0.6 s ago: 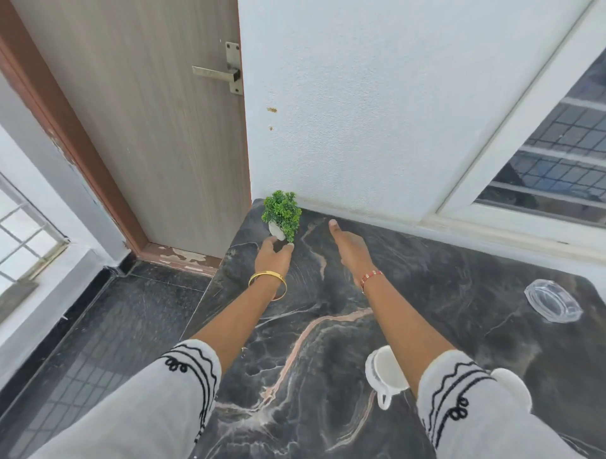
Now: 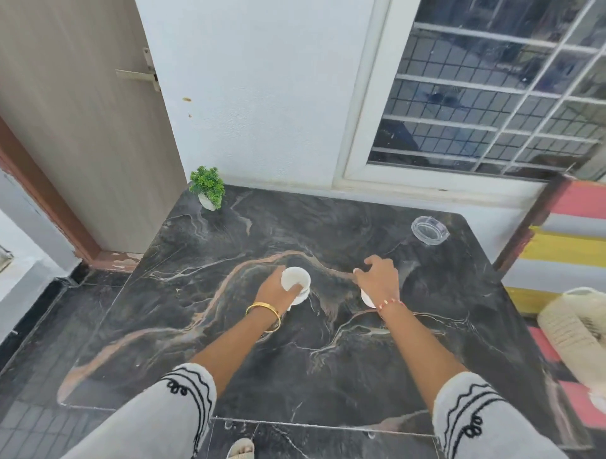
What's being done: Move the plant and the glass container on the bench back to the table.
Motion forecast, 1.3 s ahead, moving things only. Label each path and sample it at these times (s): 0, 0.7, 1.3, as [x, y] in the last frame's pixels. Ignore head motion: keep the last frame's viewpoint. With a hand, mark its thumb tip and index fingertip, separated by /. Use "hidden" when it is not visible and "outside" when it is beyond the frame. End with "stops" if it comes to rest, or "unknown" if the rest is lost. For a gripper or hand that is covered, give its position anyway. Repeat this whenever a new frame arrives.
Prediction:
white cup: [295, 281] [297, 272] [296, 268]
white cup: [367, 271] [376, 280] [374, 275]
right hand: [357, 270]/[366, 264] [364, 288]/[387, 269] [363, 286]/[387, 265]

